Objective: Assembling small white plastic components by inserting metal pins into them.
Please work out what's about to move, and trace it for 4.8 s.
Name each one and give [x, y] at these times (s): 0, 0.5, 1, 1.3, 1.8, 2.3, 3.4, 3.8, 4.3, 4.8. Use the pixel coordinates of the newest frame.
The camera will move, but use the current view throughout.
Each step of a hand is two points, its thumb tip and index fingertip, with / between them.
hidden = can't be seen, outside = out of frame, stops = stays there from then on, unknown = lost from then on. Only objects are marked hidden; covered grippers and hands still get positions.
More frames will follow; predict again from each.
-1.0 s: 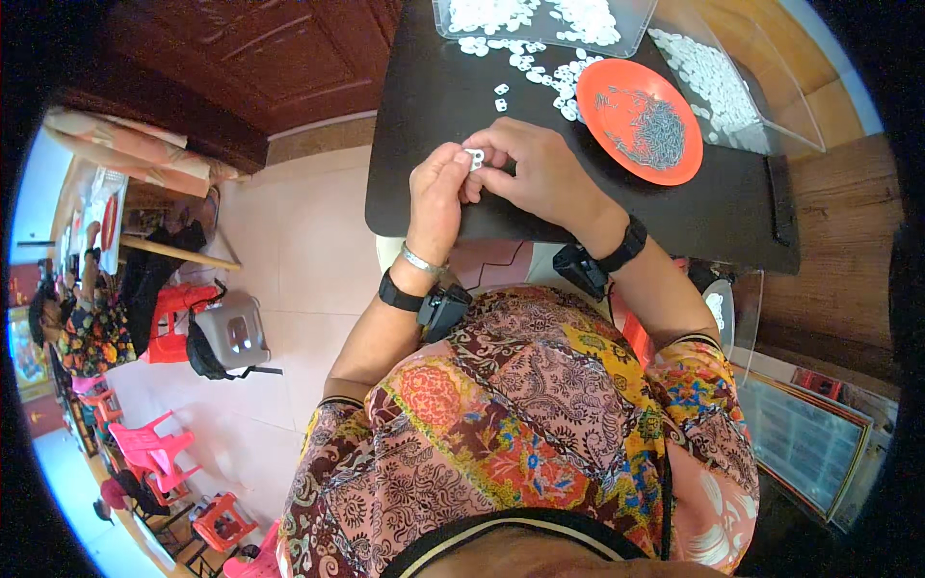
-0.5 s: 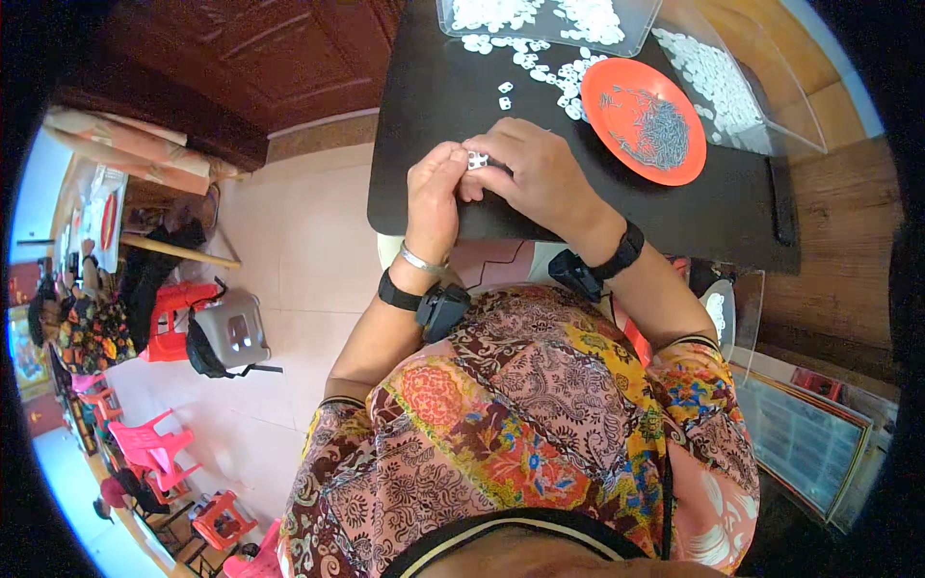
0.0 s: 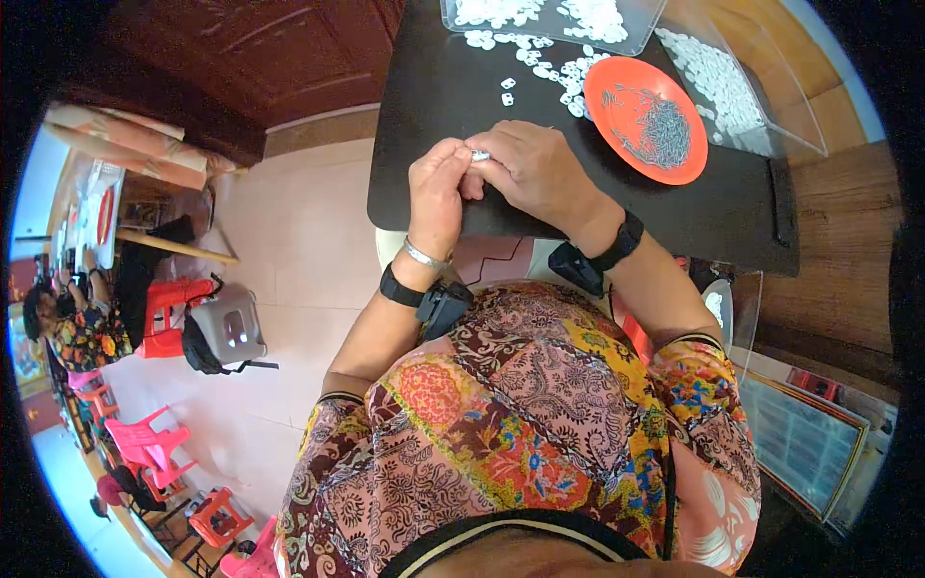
small white plastic component: [480, 155] [555, 109] hidden hidden hidden hidden hidden hidden hidden hidden
small white plastic component: [507, 84] [507, 84] [507, 84] [507, 84] [484, 109] [458, 141] [468, 152] [478, 162] stops
left hand: [463, 147]/[480, 165] [459, 153]/[474, 169] [465, 153]/[479, 167] [466, 153]/[480, 166] [468, 154]/[482, 166] [466, 151]/[480, 161] [460, 156]/[473, 166] [469, 160]/[478, 172] [476, 162]/[482, 172] [476, 160]/[484, 171]
right hand: [481, 165]/[475, 151] [562, 123]/[560, 100] [616, 50]/[612, 40] [518, 82]/[506, 67] [511, 78]/[509, 72] [465, 137]/[461, 135] [478, 151]/[481, 154] [580, 113]/[583, 109] [634, 130]/[643, 130] [633, 126]/[641, 126]

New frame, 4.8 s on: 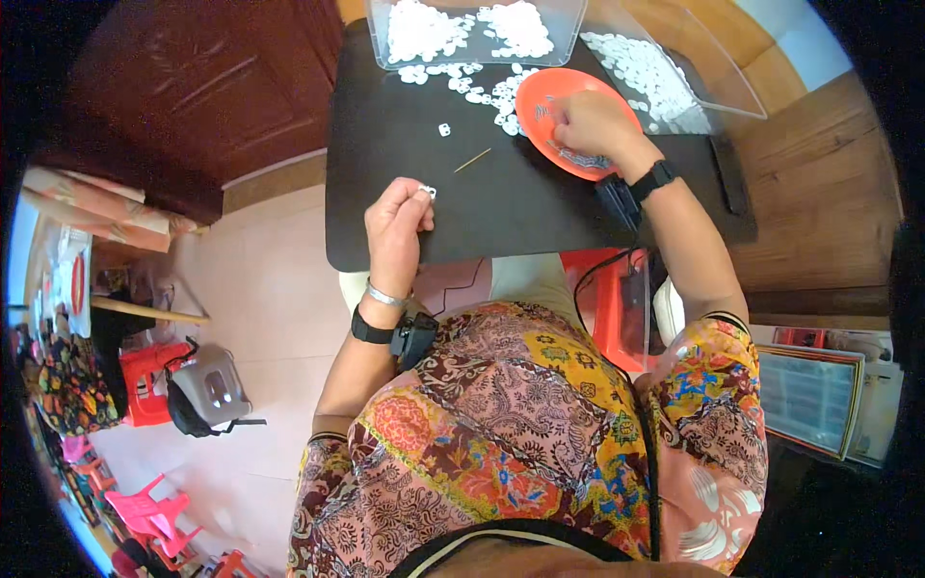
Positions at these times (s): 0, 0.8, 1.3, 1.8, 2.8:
right hand: [568, 132]/[576, 132] [433, 169]/[435, 175] [436, 179]/[442, 180] [431, 172]/[437, 174] [503, 61]/[493, 48]

